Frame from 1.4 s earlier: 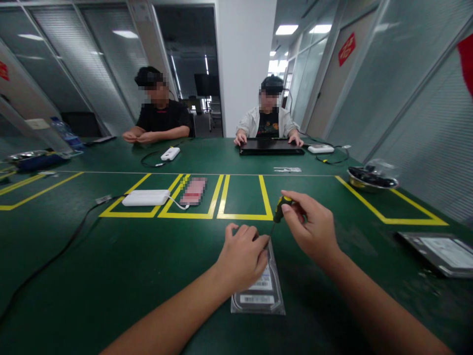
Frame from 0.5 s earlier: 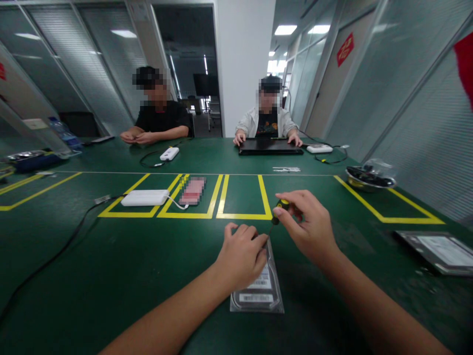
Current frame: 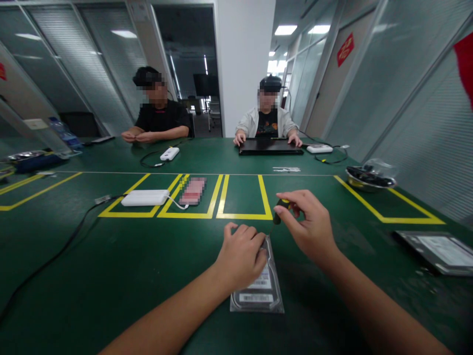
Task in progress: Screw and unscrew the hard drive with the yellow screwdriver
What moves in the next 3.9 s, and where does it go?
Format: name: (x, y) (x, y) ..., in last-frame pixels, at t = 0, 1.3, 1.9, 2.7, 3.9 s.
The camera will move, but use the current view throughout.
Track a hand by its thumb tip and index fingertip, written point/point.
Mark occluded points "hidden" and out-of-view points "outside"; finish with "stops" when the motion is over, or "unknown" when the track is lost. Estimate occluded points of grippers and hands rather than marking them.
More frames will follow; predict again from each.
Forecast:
yellow and black screwdriver: (278, 215) (276, 212) (276, 215) (276, 213) (293, 210)
right hand: (279, 207)/(276, 196) (283, 206)/(275, 195) (280, 207)/(279, 198) (281, 204)/(277, 193) (295, 199)/(292, 191)

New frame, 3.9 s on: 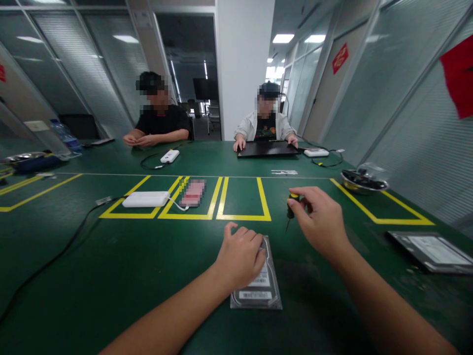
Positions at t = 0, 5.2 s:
yellow and black screwdriver: (290, 210) (316, 258)
right hand: (292, 200)/(289, 193) (395, 267)/(381, 257)

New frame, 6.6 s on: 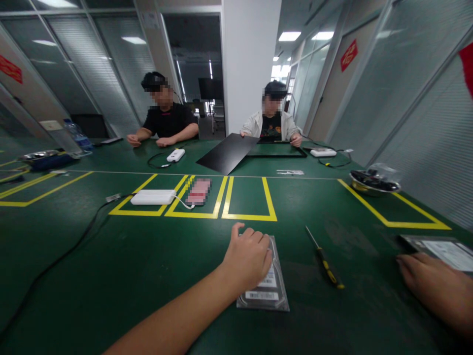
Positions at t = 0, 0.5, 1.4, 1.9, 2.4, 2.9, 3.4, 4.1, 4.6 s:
left hand: (272, 250)/(272, 240) (272, 249)/(272, 241) (272, 249)/(273, 240) (273, 251)/(271, 244) (273, 251)/(272, 247) (281, 252)/(284, 250) (280, 252)/(281, 252) (273, 245)/(276, 245) (267, 244)/(270, 245)
right hand: (399, 264)/(398, 265) (391, 267)/(396, 266) (373, 245)/(377, 254) (278, 240)/(279, 249) (279, 244)/(280, 254) (281, 246)/(280, 253) (281, 247)/(280, 256) (283, 251)/(269, 247) (285, 271)/(275, 269)

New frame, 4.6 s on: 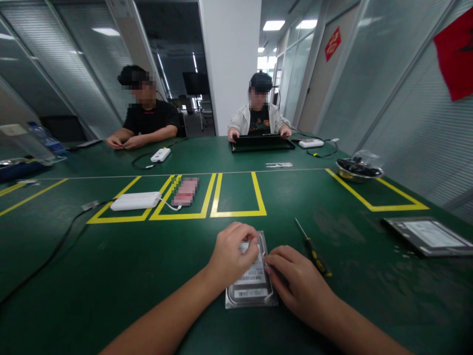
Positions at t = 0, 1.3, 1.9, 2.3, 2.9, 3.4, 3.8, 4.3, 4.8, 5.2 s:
yellow and black screwdriver: (312, 249) (312, 249) (312, 249) (312, 249) (312, 249) (303, 229) (310, 224) (307, 222) (305, 217) (316, 220)
left hand: (252, 240)/(256, 242) (269, 255)/(268, 259) (268, 255)/(270, 260) (267, 255)/(270, 259) (264, 258)/(268, 256) (267, 260)/(263, 258) (263, 259)/(261, 261) stops
right hand: (271, 266)/(262, 265) (269, 294)/(270, 304) (266, 294)/(268, 303) (267, 293)/(270, 303) (296, 242)/(298, 242) (309, 251)/(305, 238) (312, 230)/(312, 218) (312, 217)/(310, 214) (305, 225)/(306, 209) (316, 221)/(315, 211)

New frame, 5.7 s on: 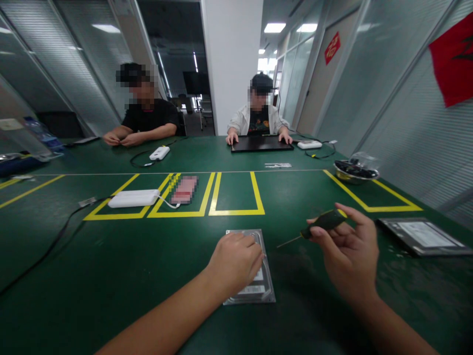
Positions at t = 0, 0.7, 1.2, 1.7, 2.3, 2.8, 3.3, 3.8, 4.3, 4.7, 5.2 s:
yellow and black screwdriver: (316, 227) (301, 236) (298, 236) (295, 237) (290, 239) (269, 232) (269, 233) (270, 233) (272, 233) (271, 231) (271, 229)
right hand: (312, 227)/(333, 206) (302, 241)/(321, 213) (300, 241)/(315, 215) (298, 243)/(312, 217) (296, 244)/(304, 217) (273, 231)/(266, 213) (277, 221)/(267, 221) (275, 226)/(268, 227) (273, 225)/(272, 222) (272, 221)/(271, 218) (274, 221)/(271, 215)

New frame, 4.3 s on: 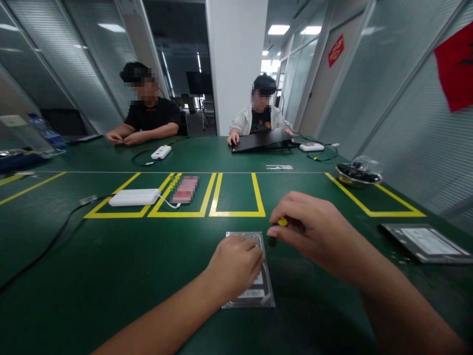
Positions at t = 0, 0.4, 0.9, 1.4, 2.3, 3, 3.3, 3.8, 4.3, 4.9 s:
right hand: (275, 229)/(274, 226) (274, 225)/(273, 222) (276, 225)/(273, 219) (278, 226)/(271, 218) (279, 226)/(267, 218) (279, 225)/(264, 217) (281, 224)/(270, 213) (278, 223)/(274, 218) (278, 221)/(275, 216) (280, 223)/(270, 215)

